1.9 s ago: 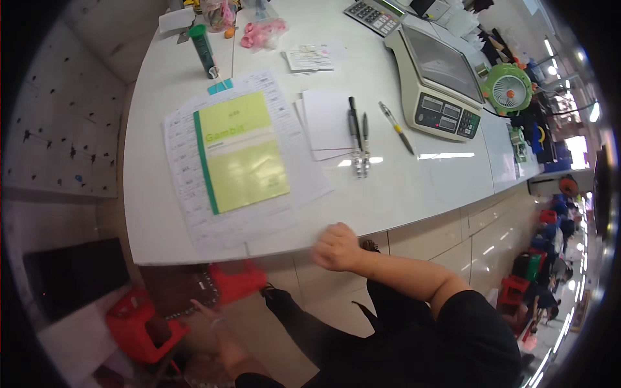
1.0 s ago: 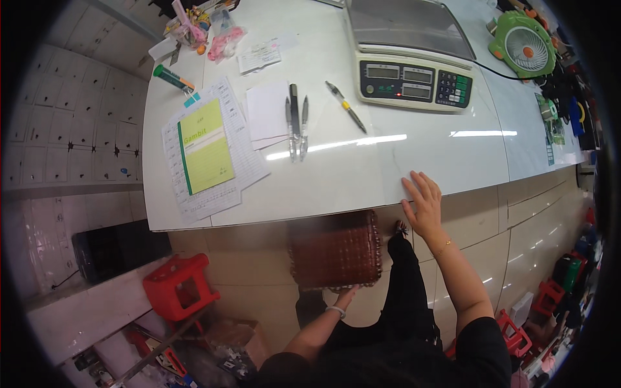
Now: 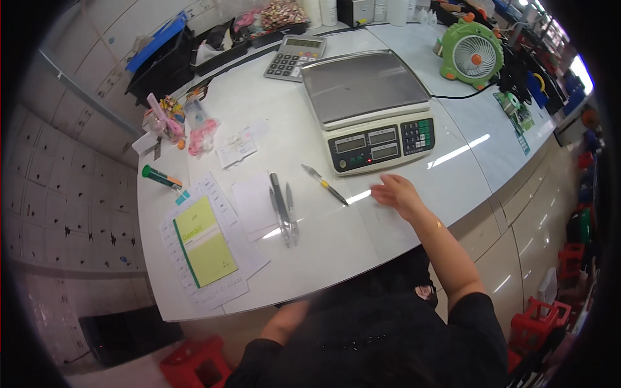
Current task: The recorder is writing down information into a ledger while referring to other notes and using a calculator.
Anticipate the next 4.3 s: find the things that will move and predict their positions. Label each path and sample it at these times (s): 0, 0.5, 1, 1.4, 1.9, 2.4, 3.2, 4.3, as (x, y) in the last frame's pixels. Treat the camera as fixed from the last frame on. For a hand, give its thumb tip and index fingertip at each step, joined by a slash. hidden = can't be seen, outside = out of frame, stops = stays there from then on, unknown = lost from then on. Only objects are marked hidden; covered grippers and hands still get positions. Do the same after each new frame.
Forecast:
digital weighing scale: (369, 112) (375, 89) (368, 88) stops
green desk fan: (472, 55) (472, 55) (472, 55) (470, 61) (483, 70) (496, 103) (500, 108) (500, 108)
green notebook with loose sheet: (205, 242) (205, 242) (205, 242) (205, 242) (205, 242) (205, 242) (210, 242) (189, 267)
left hand: (335, 267)/(331, 256) (309, 297)/(304, 286) unknown
right hand: (383, 176)/(381, 180) (396, 123)/(381, 126) (489, 82)/(492, 87) (499, 60)/(509, 58) (511, 81)/(515, 82) (531, 121)/(531, 117) (326, 190)/(317, 172) (254, 259)/(256, 241)

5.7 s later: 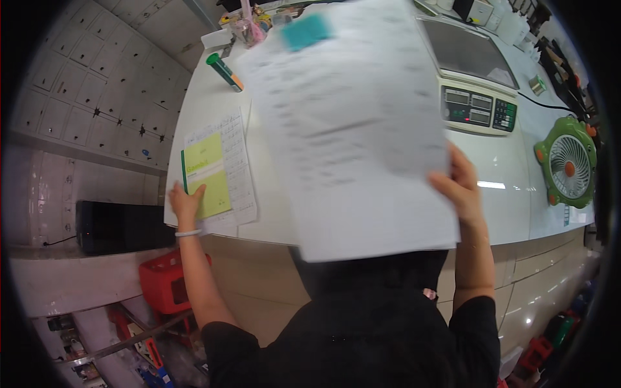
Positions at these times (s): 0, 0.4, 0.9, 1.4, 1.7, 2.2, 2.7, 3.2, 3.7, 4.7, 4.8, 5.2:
stack of ruled ledger sheets: (359, 136) (475, 198) (450, 195) (457, 192) (457, 192) (457, 192) (453, 196) (444, 188) (435, 193) (432, 209) (433, 210) (439, 221)
teal binder clip: (306, 32) (494, 137) (449, 132) (458, 133) (458, 133) (458, 133) (458, 133) (458, 133) (458, 133) (442, 145) (446, 149) (458, 178)
small handwritten note slip: hidden (484, 169) (448, 160) (458, 163) (458, 163) (458, 163) (458, 163) (458, 163) (458, 163) (431, 175) (432, 183) (432, 185)
clear pen with gray grip: (357, 154) (357, 154) (359, 141) (441, 226) (484, 207) (477, 216) (475, 212) (477, 211) (535, 237) (467, 159) (471, 157) (454, 155)
silver desktop calculator: (399, 12) (399, 12) (399, 12) (399, 12) (399, 12) (408, 14) (392, 8) (362, 31) (504, 192) (510, 171) stops
left hand: (201, 190)/(176, 181) (414, 185)/(416, 160) (361, 170)/(361, 159) (424, 244)/(428, 229) (399, 135)/(398, 123) (372, 13)/(380, 19) (373, 18)/(372, 18) (284, 72)/(280, 59) (449, 241)/(459, 215) (424, 159)/(420, 142) (430, 163)/(429, 155) (435, 186)/(437, 188)
right hand: (432, 181)/(427, 138) (505, 242)/(507, 222) (487, 224)/(489, 200) (430, 244)/(429, 226) (480, 211)/(486, 197) (474, 224)/(477, 212) (471, 220)/(475, 208) (466, 212)/(477, 204) (531, 214)/(522, 204) (450, 154)/(457, 147) (453, 140)/(462, 133) (446, 162)/(449, 155)

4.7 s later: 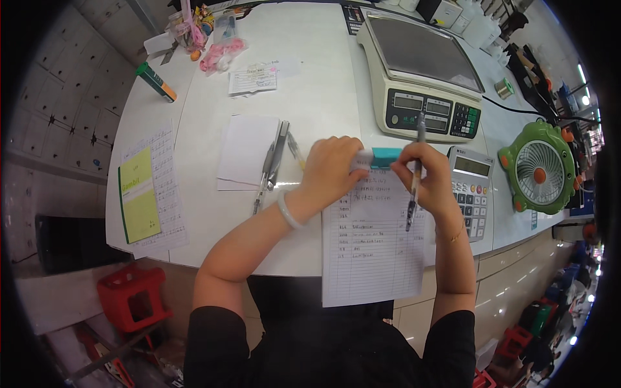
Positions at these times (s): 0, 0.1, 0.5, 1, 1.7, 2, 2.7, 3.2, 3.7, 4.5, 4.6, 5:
stack of ruled ledger sheets: (373, 233) (374, 234) (379, 249) (375, 240) (373, 228) stops
teal binder clip: (386, 157) (391, 162) (407, 194) (398, 168) (332, 107) (337, 121) stops
small handwritten note slip: (374, 192) (375, 200) (375, 203) (375, 206) (360, 171) (352, 180) (363, 185) (364, 185) (366, 189) (368, 197) (370, 199) (372, 201)
clear pen with gray grip: (416, 175) (421, 172) (401, 169) (430, 178) (338, 102) (375, 156) (489, 233) (483, 237) stops
left hand: (365, 173)/(360, 154) (372, 179)/(370, 170) (376, 207)/(379, 210) (368, 185)/(370, 176) (377, 233)/(377, 195) (377, 257)/(379, 212) (381, 265)/(384, 223) (380, 267)/(386, 225) unknown
right hand: (395, 169)/(404, 160) (400, 152)/(411, 144) (392, 177)/(395, 168) (399, 168)/(416, 142) (324, 106)/(340, 92) (354, 141)/(363, 128) (489, 215)/(499, 206) (485, 223)/(493, 216) stops

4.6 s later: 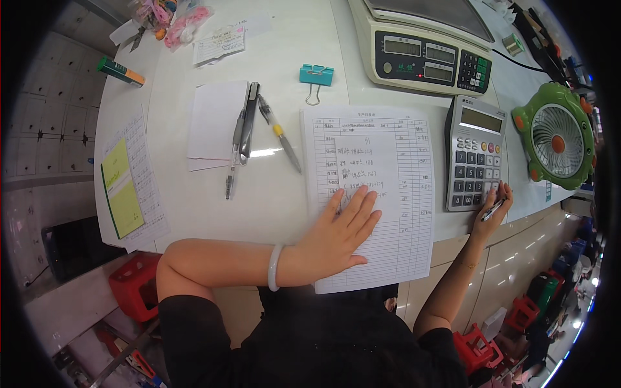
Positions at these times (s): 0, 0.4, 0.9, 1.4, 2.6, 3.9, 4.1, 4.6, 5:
small handwritten note slip: (365, 165) (367, 167) (364, 170) (363, 170) (360, 170) (341, 193) (348, 202) (326, 241) (228, 275)
clear pen with gray grip: (493, 209) (493, 209) (494, 211) (495, 216) (460, 229) (453, 229) (448, 233) (427, 232) (426, 232)
left hand: (363, 261)/(376, 215) (362, 262)/(373, 221) (360, 259)/(368, 223) (361, 263)/(369, 225) (357, 261)/(366, 223) (325, 270)/(353, 241) (331, 264)/(359, 241) (331, 294)/(342, 283) outside
right hand: (496, 191)/(506, 186) (497, 192)/(507, 187) (496, 192)/(507, 187) (499, 195)/(510, 194) (455, 204)/(465, 204) (454, 205)/(460, 217) (441, 212)/(457, 217) (421, 213)/(438, 198) (420, 210)/(436, 194)

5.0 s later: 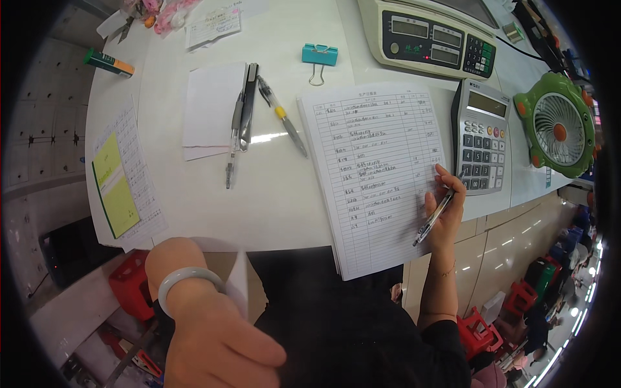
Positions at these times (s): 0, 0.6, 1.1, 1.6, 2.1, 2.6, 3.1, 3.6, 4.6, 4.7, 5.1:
small handwritten note slip: (238, 281) (243, 280) (269, 211) (274, 207) (274, 208) (275, 206) (274, 207) (336, 185) (381, 188) stops
clear pen with gray grip: (434, 216) (433, 215) (458, 166) (457, 166) (457, 167) (460, 169) (462, 169) (464, 168) (435, 168) (467, 182) (446, 196)
left hand: outside outside (334, 237)/(341, 203) (334, 233)/(336, 203) (333, 233)/(336, 204) (338, 239)/(338, 206) (338, 238)/(336, 207) (362, 230)/(366, 230) (354, 224)/(355, 220) (354, 225)/(355, 221) (349, 232)/(349, 225)
right hand: (427, 194)/(442, 177) (427, 194)/(442, 179) (430, 143)/(431, 150) (423, 146)/(434, 162) stops

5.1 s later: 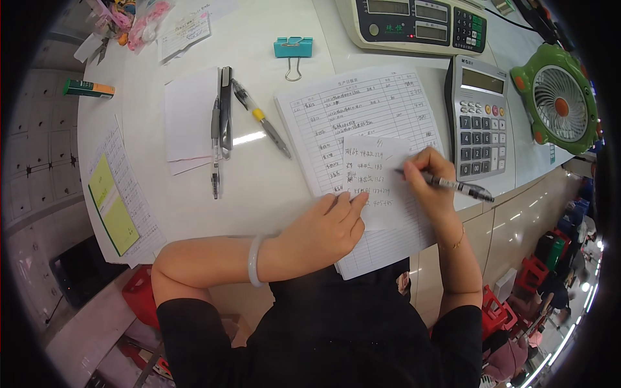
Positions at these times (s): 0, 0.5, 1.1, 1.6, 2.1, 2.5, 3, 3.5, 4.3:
small handwritten note slip: (376, 181) (376, 180) (376, 182) (374, 183) (380, 250) (378, 250) (381, 249) stops
clear pen with gray grip: (446, 184) (473, 201) (502, 197) (475, 215) (469, 218) (471, 211) (467, 199) stops
left hand: (345, 230)/(345, 222) (347, 227)/(347, 221) (346, 224)/(343, 225) (342, 231)/(340, 232) (359, 292)/(361, 285) (355, 286)/(358, 280) stops
right hand: (402, 166)/(412, 175) (454, 173)/(454, 177) (495, 159)/(497, 150) (461, 176)/(463, 167) (452, 182)/(450, 171) (469, 181)/(455, 176) (441, 172)/(448, 188) stops

